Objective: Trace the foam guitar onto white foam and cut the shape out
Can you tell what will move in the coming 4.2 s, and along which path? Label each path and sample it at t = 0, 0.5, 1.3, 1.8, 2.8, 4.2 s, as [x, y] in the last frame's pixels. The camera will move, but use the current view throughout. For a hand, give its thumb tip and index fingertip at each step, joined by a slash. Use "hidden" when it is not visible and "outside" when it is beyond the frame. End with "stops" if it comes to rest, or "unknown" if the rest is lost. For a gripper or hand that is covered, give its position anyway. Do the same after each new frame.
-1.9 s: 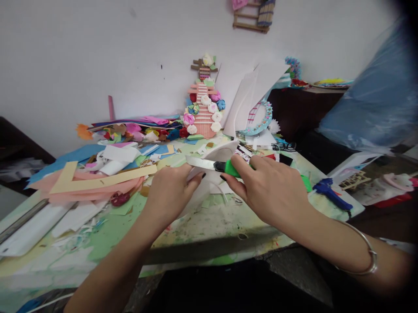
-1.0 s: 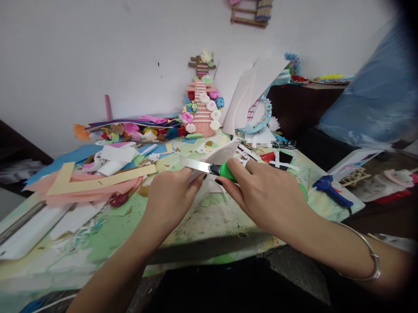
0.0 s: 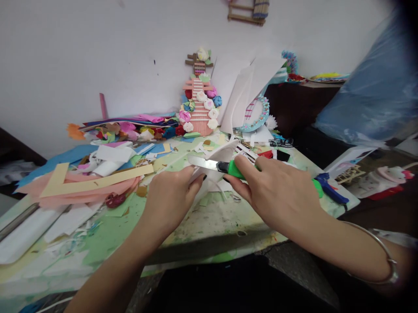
green and black utility knife: [233, 169] [226, 166] [229, 162] [237, 160] [239, 157] [242, 157]
right hand: [229, 179]/[245, 169] [223, 175]/[239, 167] [225, 169]/[241, 162] [234, 168]/[246, 163] [236, 164]/[247, 159] [238, 164]/[248, 159]

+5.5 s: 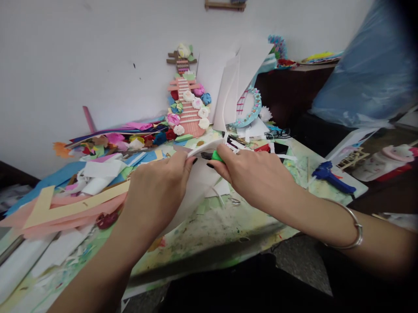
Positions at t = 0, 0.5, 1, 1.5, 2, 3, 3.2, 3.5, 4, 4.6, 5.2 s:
green and black utility knife: [216, 156] [218, 155] [214, 156] [223, 155] [220, 153] [217, 151] [216, 151] [220, 152] [225, 152] [218, 151] [223, 151]
right hand: [211, 164]/[226, 157] [214, 165]/[227, 157] [209, 163]/[224, 156] [219, 163]/[229, 151] [215, 161]/[226, 152] [213, 157]/[225, 151] [213, 158]/[224, 152] [217, 158]/[226, 152] [220, 159]/[227, 150] [214, 158]/[226, 151] [218, 158]/[228, 151]

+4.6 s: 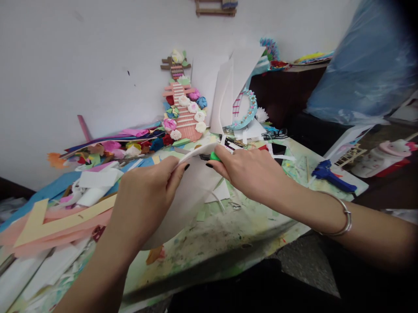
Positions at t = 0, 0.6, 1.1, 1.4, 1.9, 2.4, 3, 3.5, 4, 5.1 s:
white foam guitar cutout: [186, 190] [187, 190] [187, 190] [187, 189] [187, 190] [186, 190] [183, 182] [172, 191] [175, 204] [179, 199]
green and black utility knife: [214, 156] [220, 156] [222, 156] [224, 157] [224, 156] [224, 156] [218, 150] [187, 165] [191, 173] [208, 163]
left hand: [184, 166]/[176, 174] [185, 168]/[177, 177] [186, 168]/[177, 176] [186, 168]/[177, 178] [184, 167]/[173, 180] [184, 166]/[174, 177] [169, 165]/[164, 172] [159, 179]/[162, 182] [164, 188]/[165, 193] [169, 186]/[171, 188]
right hand: [210, 165]/[223, 156] [215, 164]/[225, 156] [219, 164]/[226, 155] [220, 163]/[226, 155] [223, 160]/[227, 155] [224, 160]/[227, 156] [214, 156]/[221, 149] [179, 179]/[201, 164] [180, 184]/[202, 164] [200, 174]/[216, 159]

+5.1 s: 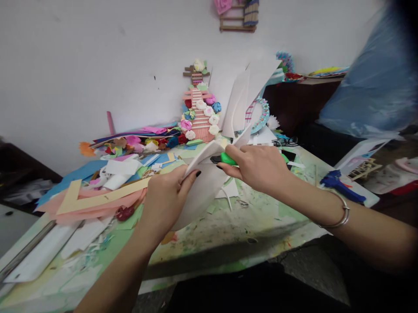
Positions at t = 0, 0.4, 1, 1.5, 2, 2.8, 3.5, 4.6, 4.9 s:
white foam guitar cutout: [201, 185] [202, 184] [205, 181] [202, 181] [204, 177] [219, 177] [214, 175] [195, 160] [206, 179]
green and black utility knife: [226, 158] [229, 156] [239, 150] [244, 142] [265, 135] [252, 149] [255, 150] [239, 165] [245, 154]
left hand: [195, 172]/[194, 176] [197, 172]/[195, 173] [198, 171]/[196, 174] [191, 172]/[191, 176] [172, 166]/[174, 168] [175, 170]/[179, 171] [171, 158]/[177, 160] [179, 168]/[175, 161] [186, 172]/[184, 166]
right hand: [221, 165]/[232, 156] [223, 162]/[235, 155] [232, 156]/[241, 150] [240, 139]/[247, 139] [252, 138]/[255, 148] [240, 156]/[244, 156] [242, 155]/[244, 156] [234, 163]/[232, 164] [246, 154]/[235, 157]

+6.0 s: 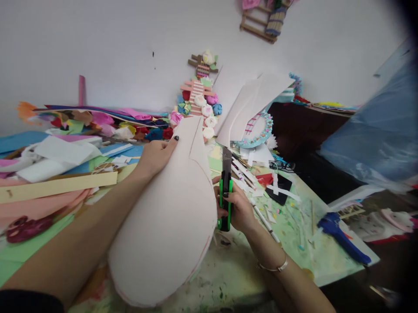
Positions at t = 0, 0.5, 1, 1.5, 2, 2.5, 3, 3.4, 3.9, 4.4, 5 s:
white foam guitar cutout: [171, 215] [167, 218] [167, 213] [168, 204] [168, 208] [167, 205] [165, 208] stops
green and black utility knife: [225, 191] [221, 188] [217, 196] [216, 201] [214, 206] [213, 202] [212, 205] stops
left hand: [178, 139]/[168, 157] [178, 139]/[168, 156] [172, 135]/[161, 153] [171, 133]/[158, 150] [174, 135]/[162, 153] [170, 133]/[160, 150] [172, 134]/[159, 151] [175, 137]/[163, 154] stops
right hand: [223, 197]/[215, 183] [220, 193]/[215, 189] [223, 204]/[212, 200] [216, 210]/[204, 197] [214, 210]/[200, 199] [214, 206]/[201, 197] [212, 209]/[200, 199] [211, 207]/[199, 201] [212, 210]/[198, 196] stops

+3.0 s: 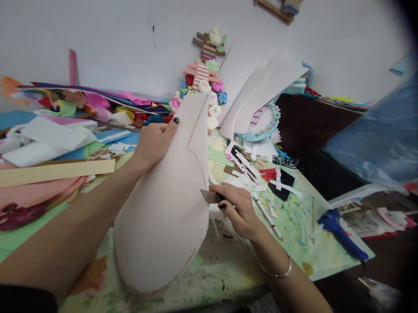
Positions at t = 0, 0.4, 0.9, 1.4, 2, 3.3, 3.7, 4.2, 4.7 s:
right hand: [220, 204]/[206, 192] [219, 201]/[206, 194] [220, 205]/[205, 189] [221, 204]/[206, 186] [220, 204]/[205, 186] [220, 203]/[211, 181] [220, 203]/[209, 183] [220, 203]/[210, 183] [220, 204]/[210, 180]

